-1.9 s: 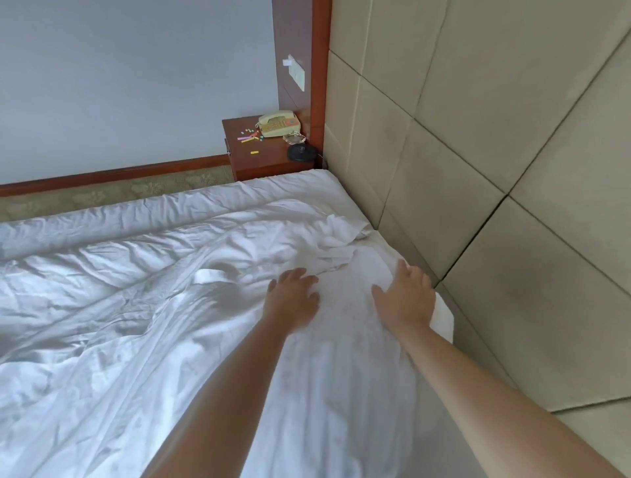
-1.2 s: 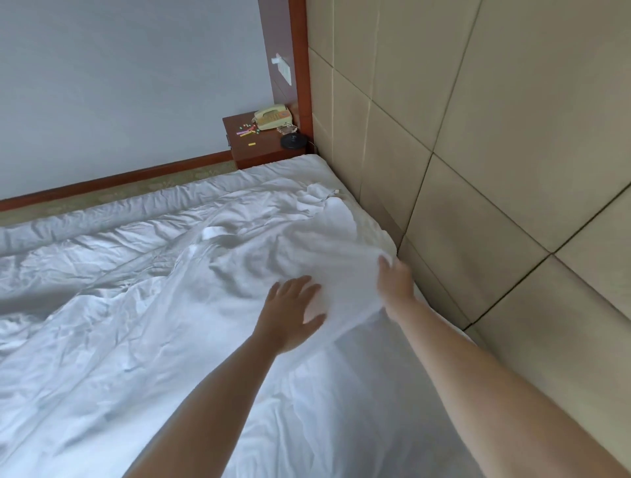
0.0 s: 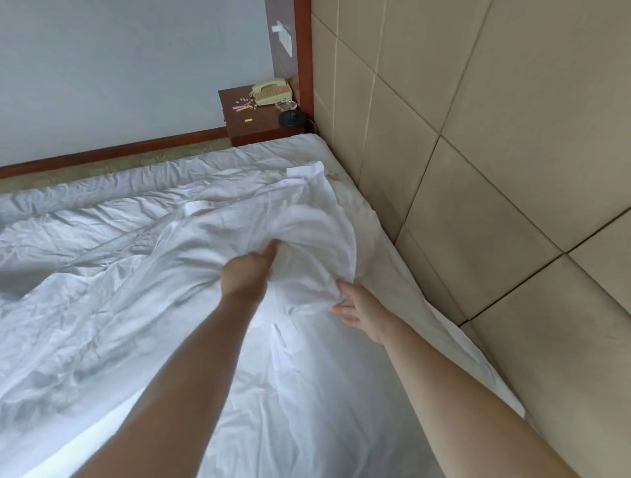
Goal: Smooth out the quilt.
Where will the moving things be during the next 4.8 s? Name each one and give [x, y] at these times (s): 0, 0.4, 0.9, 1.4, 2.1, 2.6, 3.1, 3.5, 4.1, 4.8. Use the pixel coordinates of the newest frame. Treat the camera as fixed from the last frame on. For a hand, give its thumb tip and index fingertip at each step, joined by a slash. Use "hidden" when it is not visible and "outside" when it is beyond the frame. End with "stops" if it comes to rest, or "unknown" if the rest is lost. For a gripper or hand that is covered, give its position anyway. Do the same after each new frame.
white quilt: [168, 306] [126, 297] [109, 296] [120, 295] [100, 278] [141, 316] [134, 313] [48, 331] stops
left hand: [265, 273]/[276, 242] [234, 223]/[235, 217] [209, 217]/[216, 209] [214, 223]/[220, 215] [175, 170]/[193, 142] [265, 317]/[287, 283] [260, 323]/[279, 295] [175, 382]/[190, 328] outside outside
right hand: [336, 284]/[332, 287] [252, 329]/[273, 312] [252, 285]/[237, 294] [236, 325]/[230, 317] [320, 206]/[313, 190] [355, 259]/[348, 285] [405, 302]/[417, 300] [287, 319]/[305, 302] outside outside

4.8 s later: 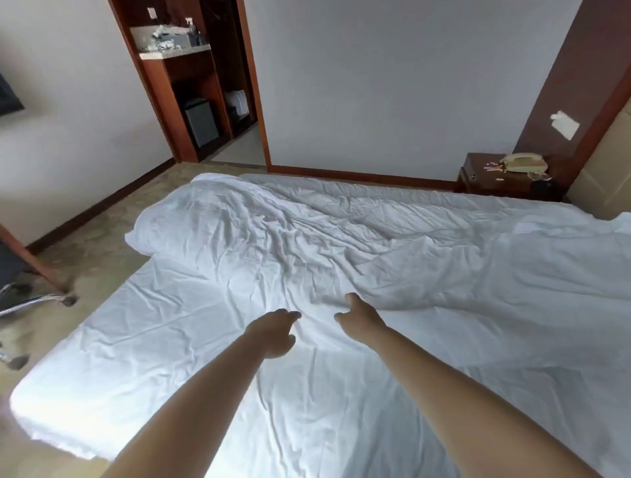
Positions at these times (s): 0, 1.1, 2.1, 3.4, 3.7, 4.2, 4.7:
left hand: [291, 331]/[300, 309] [41, 229]/[57, 223] [52, 179]/[68, 173] [202, 118]/[211, 118] [233, 112]/[242, 113] [279, 106]/[286, 107] [322, 120]/[327, 124]
right hand: [341, 314]/[345, 297] [101, 227]/[111, 224] [68, 195]/[84, 190] [208, 134]/[217, 134] [238, 122]/[247, 123] [275, 116]/[282, 117] [312, 131]/[317, 135]

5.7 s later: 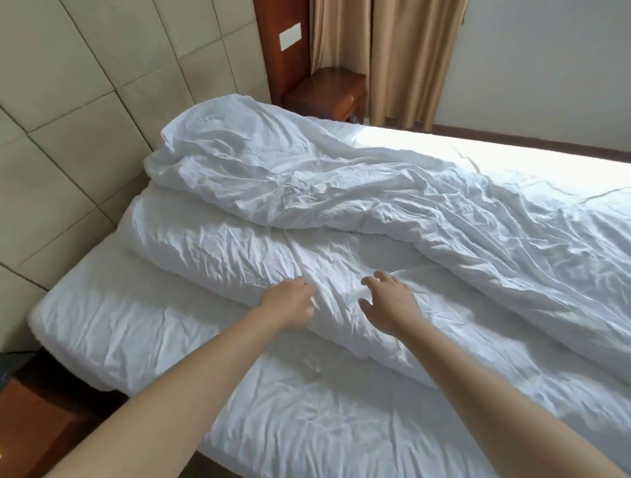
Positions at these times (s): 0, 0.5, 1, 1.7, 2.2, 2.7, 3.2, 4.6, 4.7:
white quilt: [394, 232] [394, 232] [394, 232] [384, 197] [372, 240] [394, 251] [385, 246] [439, 275] [443, 276]
left hand: [310, 301]/[317, 286] [323, 228]/[331, 219] [330, 213]/[351, 195] [313, 164]/[316, 168] [286, 261]/[301, 250] [311, 285]/[341, 258] [308, 264]/[310, 264] [439, 369]/[446, 360] [466, 382]/[475, 361]
right hand: [359, 295]/[362, 277] [366, 244]/[373, 237] [404, 231]/[408, 203] [443, 194]/[444, 189] [387, 315]/[396, 298] [382, 316]/[390, 307] [403, 298]/[401, 288] [559, 395]/[549, 377] [587, 394]/[580, 371]

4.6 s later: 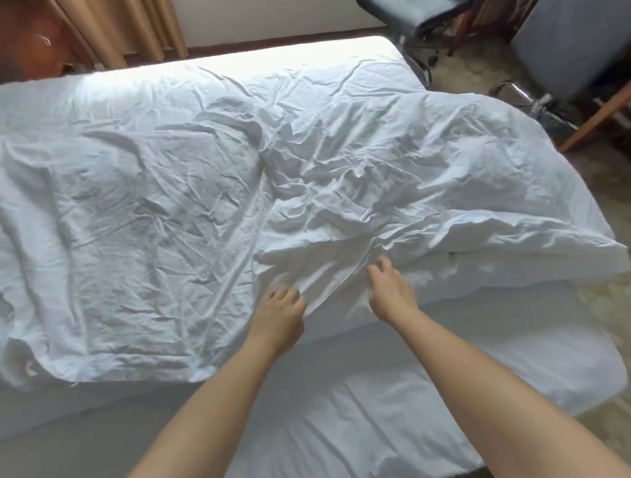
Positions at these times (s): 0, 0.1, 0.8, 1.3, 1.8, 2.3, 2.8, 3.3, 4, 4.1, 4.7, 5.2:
white quilt: [256, 227] [269, 224] [314, 196] [316, 232] [237, 219] [237, 219] [237, 219] [237, 219] [237, 219] outside outside outside
left hand: [288, 338]/[290, 324] [316, 330]/[314, 303] [320, 245]/[324, 242] [332, 334]/[336, 318] [226, 398]/[229, 364] outside outside outside outside outside outside outside
right hand: [383, 288]/[372, 275] [399, 271]/[389, 253] [446, 226]/[440, 227] [416, 315]/[406, 305] [333, 350]/[317, 320] outside outside outside outside outside outside outside

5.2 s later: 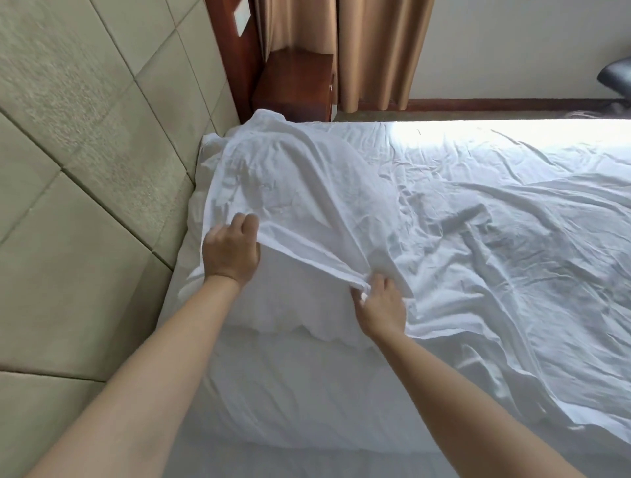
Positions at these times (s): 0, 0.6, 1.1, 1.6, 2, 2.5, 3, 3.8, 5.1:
white quilt: [444, 296] [444, 286] [459, 290] [440, 291] [439, 285] [485, 287] [478, 313] [475, 313] [466, 314]
left hand: [244, 236]/[245, 232] [291, 274]/[309, 228] [304, 329]/[318, 266] [240, 322]/[272, 274] [258, 291]/[288, 262] [252, 222]/[269, 209] [197, 440]/[220, 417] [261, 430]/[282, 392] outside
right hand: [354, 286]/[374, 279] [366, 329]/[363, 321] [369, 318]/[370, 314] [351, 317]/[367, 291] [359, 319]/[341, 284] [432, 257]/[420, 238] [397, 437]/[379, 418] [366, 444]/[357, 417] outside/[397, 467]

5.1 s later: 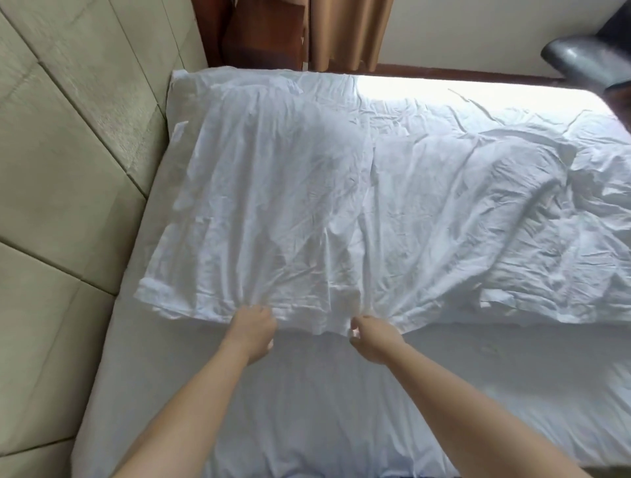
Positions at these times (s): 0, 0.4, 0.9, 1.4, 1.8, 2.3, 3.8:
white quilt: [414, 227] [407, 222] [405, 227] [417, 230] [417, 228] [417, 228] [382, 215]
left hand: [259, 363]/[257, 342] [370, 320]/[366, 311] [425, 322]/[442, 286] [414, 342]/[420, 334] [401, 299]/[402, 291] [285, 252]/[284, 230] [222, 245]/[218, 219]
right hand: [352, 333]/[353, 324] [438, 308]/[434, 303] [479, 293]/[475, 282] [487, 359]/[482, 361] [463, 295]/[458, 262] [362, 248]/[363, 219] [209, 192]/[227, 186]

